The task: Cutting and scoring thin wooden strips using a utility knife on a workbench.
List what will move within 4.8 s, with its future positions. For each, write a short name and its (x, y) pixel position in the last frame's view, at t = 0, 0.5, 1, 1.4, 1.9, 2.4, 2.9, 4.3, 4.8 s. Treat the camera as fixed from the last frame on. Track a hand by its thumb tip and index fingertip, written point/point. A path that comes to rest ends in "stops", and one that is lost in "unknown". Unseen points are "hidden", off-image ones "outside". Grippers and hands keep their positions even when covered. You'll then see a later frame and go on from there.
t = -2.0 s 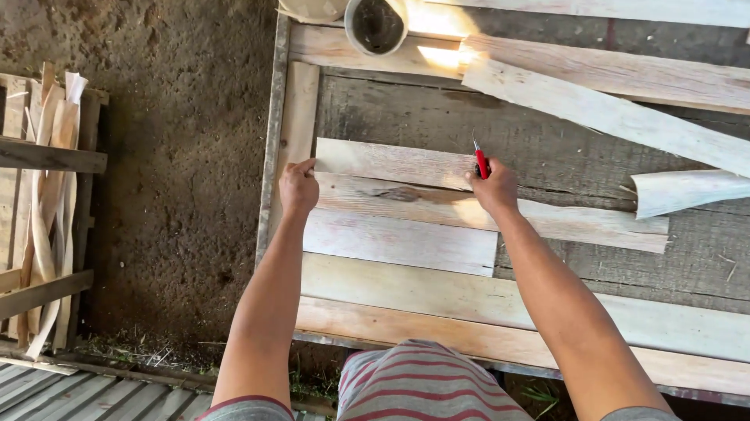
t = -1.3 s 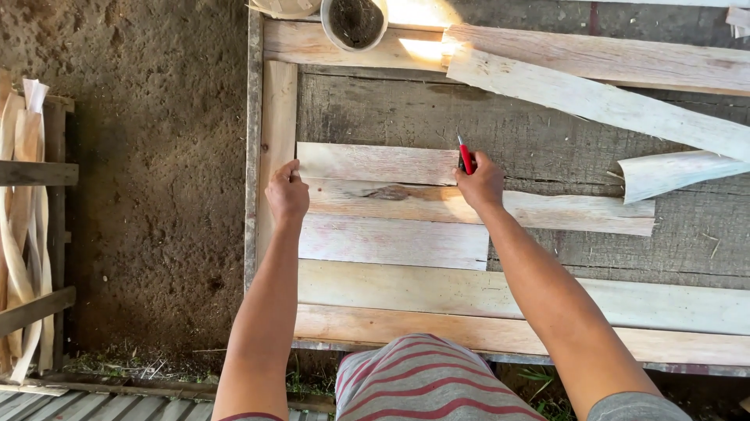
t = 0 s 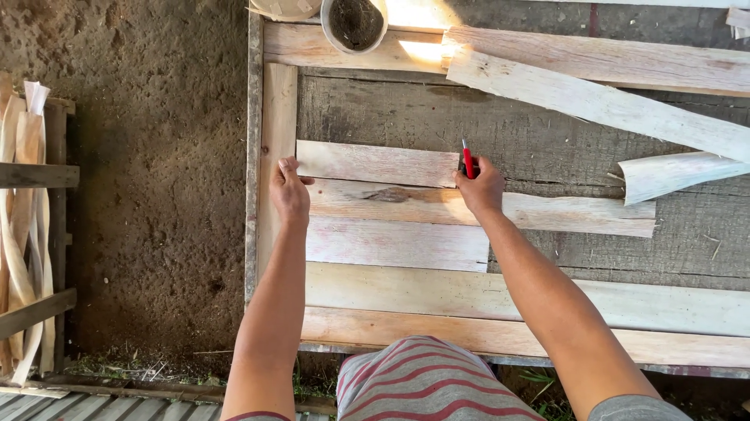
red utility knife: (468, 161) (465, 160) (518, 163) (636, 162) (690, 159) (691, 188) (685, 185) (695, 190) (715, 194)
long whitish speckled wood strip: (621, 111) (621, 111) (621, 111) (621, 111) outside (713, 138) (726, 145) outside outside
wide curled white wood strip: (691, 170) (691, 170) (691, 170) (691, 170) (691, 170) outside outside outside outside
left hand: (280, 160)/(296, 157) (288, 161)/(301, 163) (367, 141)/(361, 138) (491, 114)/(484, 82) (555, 124)/(581, 79) (575, 143)/(560, 131) (581, 148)/(573, 135) (620, 165)/(639, 130) (637, 171)/(602, 156)
right hand: (452, 175)/(463, 163) (450, 174)/(463, 163) (499, 160)/(507, 157) (631, 139)/(636, 141) (689, 134)/(693, 137) (697, 160)/(700, 170) (695, 160)/(697, 169) (695, 162)/(709, 179) (714, 164)/(717, 174)

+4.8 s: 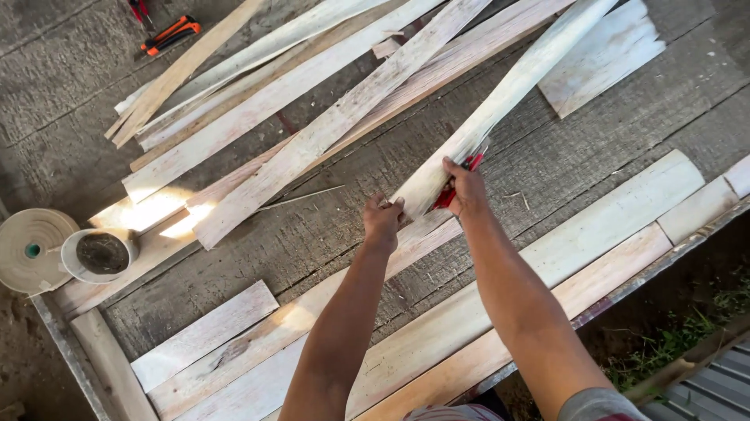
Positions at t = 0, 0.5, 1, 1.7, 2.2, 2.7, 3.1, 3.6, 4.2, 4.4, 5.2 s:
red utility knife: (462, 179) (424, 228) (380, 252) (361, 281) (356, 261) (361, 198) (375, 70) (375, 48) (328, 46) (321, 43) (320, 10)
wide curled white wood strip: (516, 84) (487, 101) (385, 136) (348, 130) (286, 129) (153, 153) (237, 124) (263, 112) (267, 114) (273, 118) (263, 115)
left hand: (400, 198)/(379, 196) (361, 250)/(349, 237) (308, 314)/(291, 304) (353, 354)/(348, 341) (326, 315)/(319, 294) (212, 186)/(228, 174) (241, 127)/(242, 128) (264, 126)/(273, 127) (280, 128)/(257, 100) (289, 133)/(262, 103) (288, 127)/(259, 97)
right hand: (438, 161)/(452, 163) (404, 213)/(413, 216) (351, 243)/(362, 240) (320, 297)/(328, 266) (320, 286)/(339, 247) (357, 223)/(344, 180) (375, 83)/(357, 51) (380, 62)/(368, 34) (335, 58)/(334, 51) (328, 54)/(323, 39) (326, 29)/(326, 7)

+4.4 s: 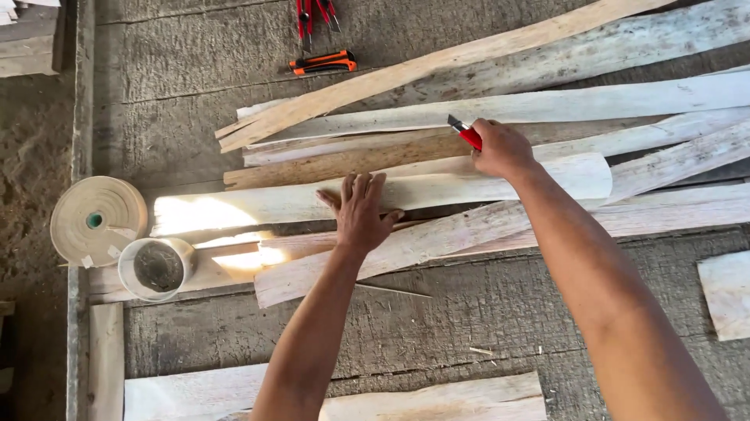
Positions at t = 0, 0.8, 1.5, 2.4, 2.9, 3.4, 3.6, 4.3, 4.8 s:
red utility knife: (471, 137) (492, 110) (469, 138) (453, 258) (452, 404) (502, 392) (512, 367) (502, 351) (503, 364)
wide curled white wood strip: (384, 192) (377, 188) (361, 203) stops
long tan wood strip: (445, 144) (450, 142) (413, 145) (278, 364) outside outside (403, 415) (390, 380) (399, 370)
left hand: (395, 218)/(383, 177) (397, 211)/(383, 168) (362, 160)/(345, 141) (157, 364)/(112, 373) (187, 387)/(188, 381) (271, 368)/(270, 364) (278, 365)/(289, 357) (271, 348)/(279, 348) (244, 347)/(248, 342)
right hand: (474, 152)/(475, 134) (488, 131)/(500, 109) (461, 141)/(473, 130) (420, 226)/(451, 231) (441, 366)/(461, 369) (491, 352)/(508, 366) (501, 333)/(518, 343) (488, 324)/(507, 329) (485, 336)/(502, 340)

